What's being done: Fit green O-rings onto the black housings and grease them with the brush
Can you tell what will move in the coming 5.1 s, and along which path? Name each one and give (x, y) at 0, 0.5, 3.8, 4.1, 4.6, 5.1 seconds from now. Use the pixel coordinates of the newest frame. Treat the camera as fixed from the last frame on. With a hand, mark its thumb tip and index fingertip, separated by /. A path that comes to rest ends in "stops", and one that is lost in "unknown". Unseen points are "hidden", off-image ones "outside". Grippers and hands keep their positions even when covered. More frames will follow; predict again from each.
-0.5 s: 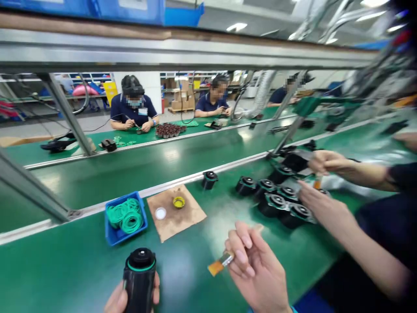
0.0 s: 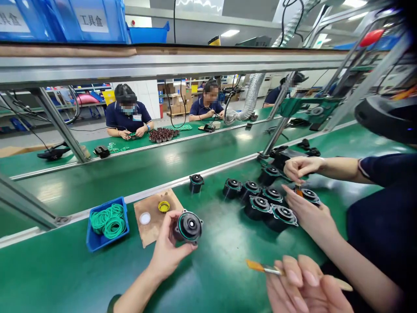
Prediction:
wooden-handled brush: (296, 276) hidden outside (86, 228) (121, 205) (125, 198)
black housing: (188, 228) (194, 235) hidden (185, 189) stops
black housing: hidden hidden outside outside (82, 289) (107, 297)
black housing: hidden hidden outside outside (55, 294) (50, 299)
black housing: hidden hidden hidden outside (28, 288) (31, 287)
left hand: (198, 244)/(184, 217) (202, 251)/(191, 220) outside outside (80, 288)/(77, 255) outside/(115, 262)

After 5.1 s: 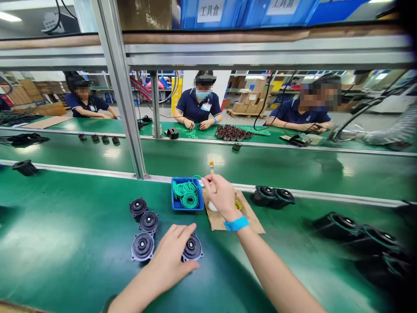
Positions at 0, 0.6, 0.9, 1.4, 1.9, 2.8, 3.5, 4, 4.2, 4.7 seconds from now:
wooden-handled brush: (212, 178) (208, 236) (209, 241) (207, 235) (208, 235) (213, 258) (249, 202) (247, 201) (249, 196) (255, 200)
black housing: (191, 248) (193, 252) (192, 250) (195, 249) (197, 248) (196, 249) (200, 232) stops
green O-ring: (197, 181) (192, 245) (193, 250) (195, 249) (198, 249) (196, 250) (200, 232) stops
left hand: (196, 264)/(200, 226) (194, 268)/(191, 246) (192, 267)/(189, 257) (193, 266)/(192, 254) (194, 263)/(192, 255) (187, 264)/(196, 265) (204, 241)/(198, 220) (205, 245)/(195, 222) stops
right hand: (204, 179)/(204, 184) (200, 247)/(196, 242) (201, 267)/(200, 251) (203, 265)/(205, 252) (205, 260)/(207, 253) (217, 277)/(206, 275) (245, 193)/(241, 207) (245, 194)/(244, 206) (250, 194)/(246, 203) (252, 196)/(249, 203)

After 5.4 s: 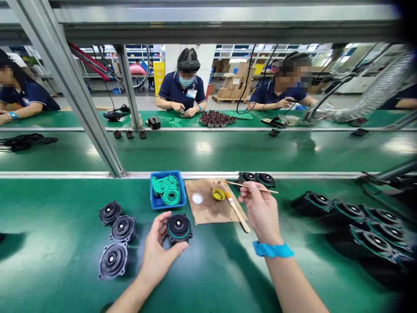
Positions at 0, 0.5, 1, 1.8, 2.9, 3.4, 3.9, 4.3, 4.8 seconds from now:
wooden-handled brush: (251, 187) (224, 218) (215, 221) (216, 218) (219, 220) (219, 224) (219, 226) (230, 223) (220, 229)
black housing: (179, 231) (182, 233) (184, 238) (185, 244) (185, 245) (185, 245) (184, 246) (185, 245) (185, 250)
green O-ring: (179, 229) (182, 232) (184, 233) (184, 233) (184, 235) (185, 236) (184, 237) (185, 237) (185, 243)
left hand: (186, 242)/(171, 216) (189, 249)/(175, 219) (189, 250)/(179, 220) (177, 239)/(184, 228) (192, 260)/(189, 236) (196, 264)/(192, 238) (198, 270)/(191, 240) (191, 262)/(192, 236) (191, 274)/(191, 240)
right hand: (251, 181)/(244, 185) (228, 206)/(226, 217) (217, 207)/(216, 221) (217, 207)/(216, 220) (219, 211)/(217, 224) (217, 214)/(216, 229) (218, 218)/(217, 230) (230, 211)/(229, 225) (219, 217)/(218, 231)

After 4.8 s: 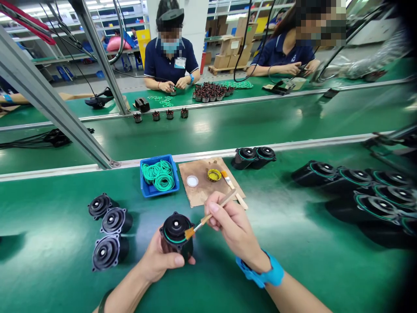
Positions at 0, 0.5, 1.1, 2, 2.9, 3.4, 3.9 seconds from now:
wooden-handled brush: (210, 214) (221, 211) (246, 201) (242, 195) hidden outside outside
black housing: (177, 237) (180, 245) (186, 254) (182, 240) (299, 187) (309, 177) (370, 117)
green O-ring: (177, 230) (180, 244) (186, 253) (183, 241) (302, 184) (312, 174) (373, 112)
left hand: (183, 261)/(184, 225) (192, 279)/(183, 232) (196, 283)/(190, 234) (193, 262)/(183, 219) (297, 195)/(275, 177) (296, 186)/(283, 170) (350, 113)/(335, 110)
right hand: (209, 202)/(209, 216) (223, 198)/(222, 212) (255, 190)/(248, 199) (247, 184)/(241, 189) unknown

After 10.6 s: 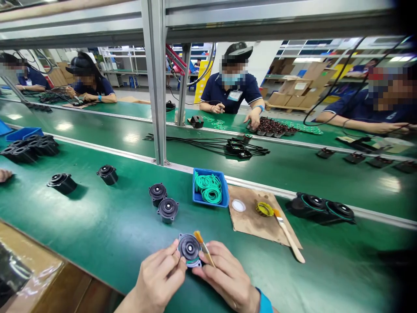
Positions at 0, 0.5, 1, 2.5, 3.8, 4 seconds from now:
wooden-handled brush: (210, 259) (231, 195) (211, 180) (186, 206) (188, 206) (191, 209)
black housing: (189, 250) (197, 247) (212, 249) stops
black housing: (168, 210) (168, 210) (169, 210) (175, 220) (179, 226) (181, 226)
green O-ring: (190, 252) (196, 247) (212, 248) stops
green O-ring: hidden hidden (210, 194) (175, 221) (179, 227) (181, 227)
left hand: (183, 262)/(188, 265) (192, 263)/(197, 250) (171, 217)/(171, 195) (175, 234)/(171, 214) (175, 228)/(174, 225) (180, 239)/(179, 231)
right hand: (201, 269)/(199, 272) (221, 205)/(218, 205) (205, 182)/(207, 187) (182, 232)/(179, 216) (183, 220)/(182, 218) (190, 238)/(188, 225)

